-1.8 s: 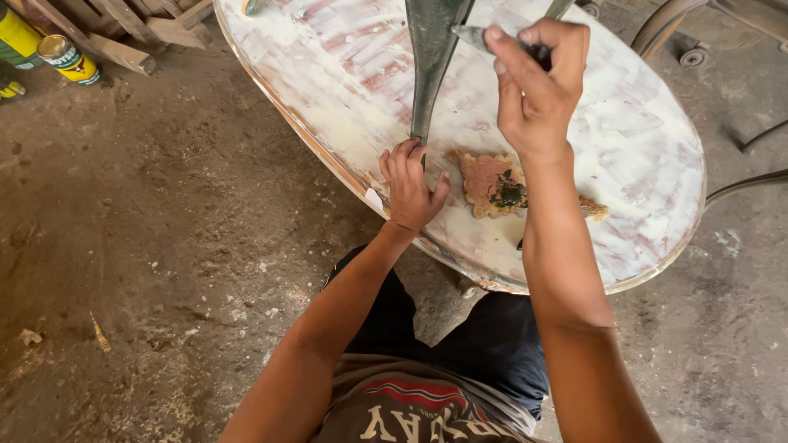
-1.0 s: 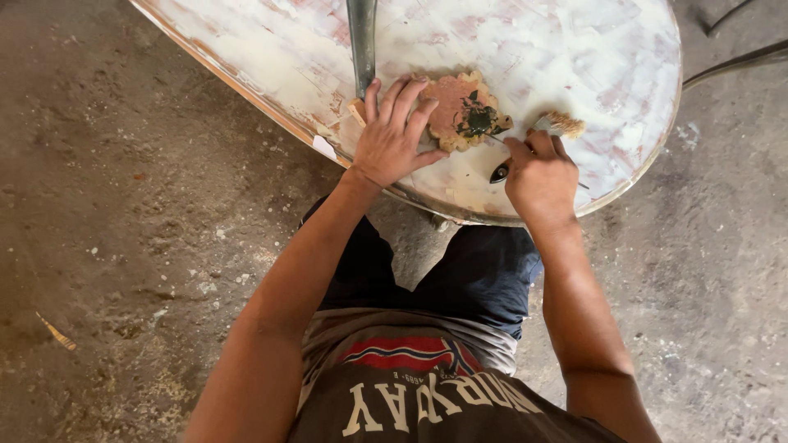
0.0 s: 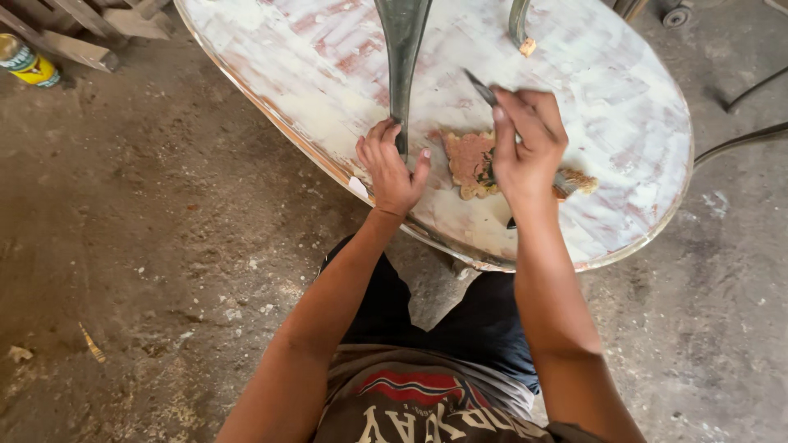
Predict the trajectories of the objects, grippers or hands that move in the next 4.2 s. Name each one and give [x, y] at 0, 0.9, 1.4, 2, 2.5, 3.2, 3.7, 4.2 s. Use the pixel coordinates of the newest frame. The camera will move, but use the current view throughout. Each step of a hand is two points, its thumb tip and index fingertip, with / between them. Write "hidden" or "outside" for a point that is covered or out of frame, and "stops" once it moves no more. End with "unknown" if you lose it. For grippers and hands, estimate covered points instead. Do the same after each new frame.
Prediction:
metal knife with dark handle: [496, 102] [465, 26] [464, 21] [460, 45] [465, 83] [535, 203] [530, 199] [472, 85]
left hand: [425, 150]/[395, 123] [426, 151]/[398, 124] [426, 150]/[397, 124] [427, 150]/[397, 122] [432, 156]/[407, 129] [466, 205]/[453, 147] [465, 199]/[453, 144] [426, 151]/[401, 128]
right hand: [504, 111]/[501, 91] [467, 42]/[452, 17] [445, 24]/[436, 17] [462, 51]/[433, 27] [476, 101]/[457, 76] [528, 205]/[519, 190] [515, 202]/[504, 188] [484, 100]/[473, 77]

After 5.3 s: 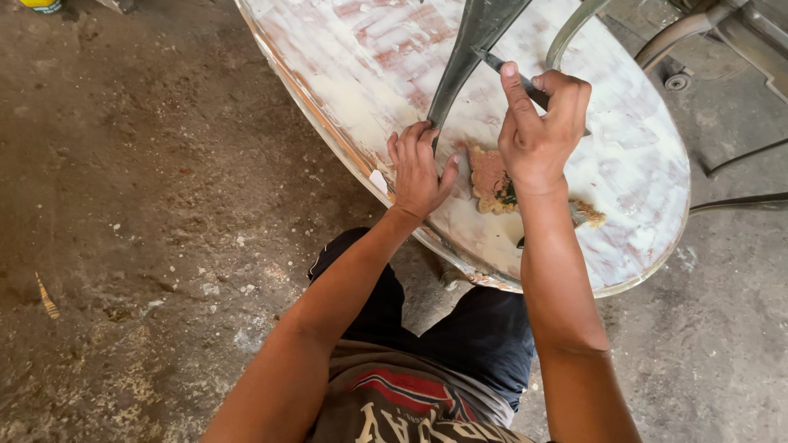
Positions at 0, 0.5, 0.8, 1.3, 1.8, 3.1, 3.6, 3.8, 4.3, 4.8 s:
metal knife with dark handle: [523, 84] [529, 72] [531, 74] [590, 8] [561, 29] outside outside outside outside outside
right hand: [524, 91]/[504, 60] [533, 81]/[520, 53] [537, 78]/[521, 53] [586, 28]/outside [550, 26]/[548, 3] outside unknown

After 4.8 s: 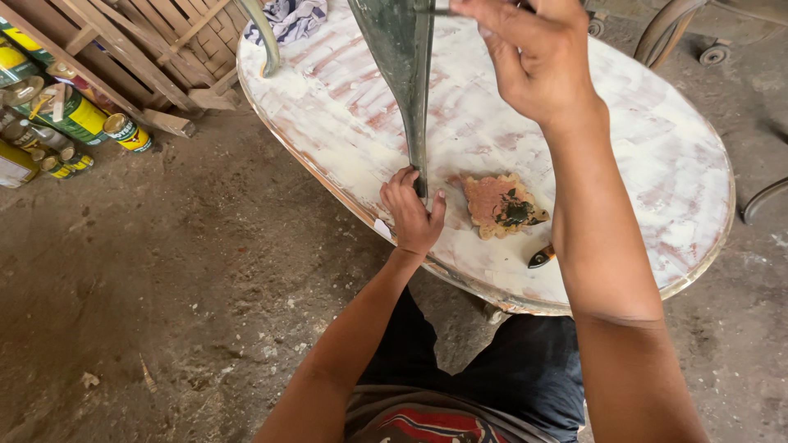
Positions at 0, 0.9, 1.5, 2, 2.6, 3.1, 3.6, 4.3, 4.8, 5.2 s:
metal knife with dark handle: [468, 12] [478, 81] [456, 122] [468, 86] [492, 84] outside [516, 208] [557, 224] [556, 236] [561, 252]
left hand: [441, 192]/[416, 171] [441, 194]/[416, 172] [440, 193]/[414, 172] [439, 194]/[413, 172] [431, 198]/[426, 204] [389, 231]/[384, 243] [447, 237]/[441, 229] [457, 229]/[446, 209] [465, 246]/[458, 230] [465, 337]/[450, 322]
right hand: [499, 31]/[473, 19] [475, 93]/[449, 76] [471, 132]/[443, 105] [476, 104]/[462, 83] [489, 100]/[490, 82] outside [518, 212]/[515, 201] [561, 233]/[562, 218] [570, 249]/[563, 231] [574, 263]/[570, 250]

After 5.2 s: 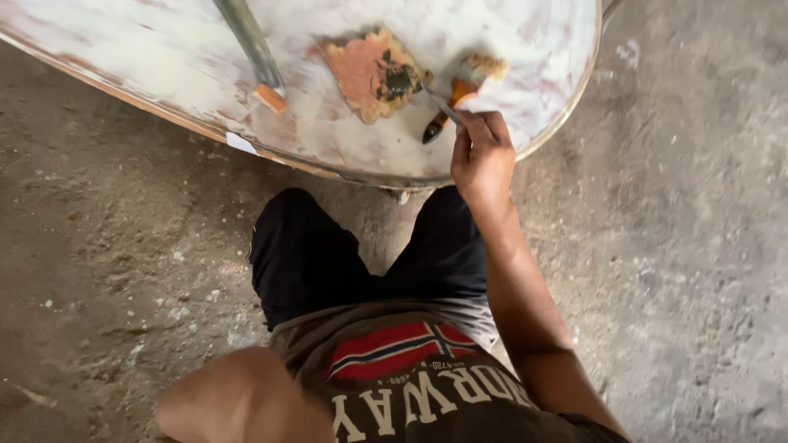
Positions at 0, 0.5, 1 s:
metal knife with dark handle: [456, 117] [456, 153] [438, 144]
left hand: [371, 262]/[350, 249] [352, 285]/[317, 268] [341, 266]/[280, 255]
right hand: [470, 127]/[464, 112] [463, 162]/[454, 150] [444, 153]/[435, 140]

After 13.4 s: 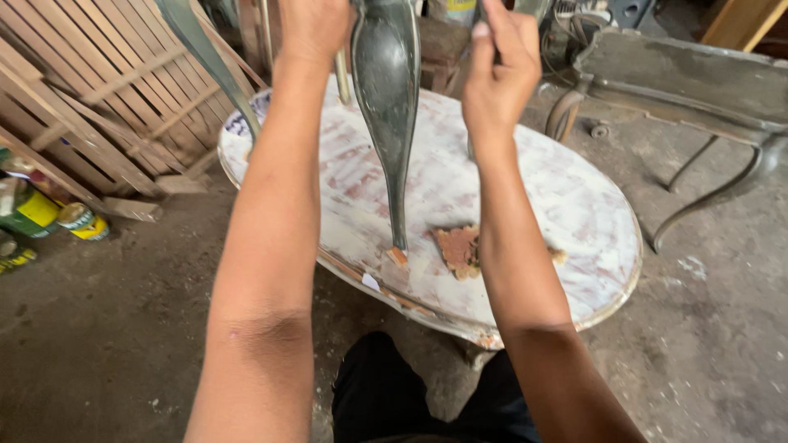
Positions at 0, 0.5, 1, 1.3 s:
metal knife with dark handle: [488, 18] [529, 263] [521, 270] [512, 263]
right hand: [482, 32]/[485, 2] [530, 268]/[519, 256] [510, 271]/[498, 258] [513, 265]/[504, 257]

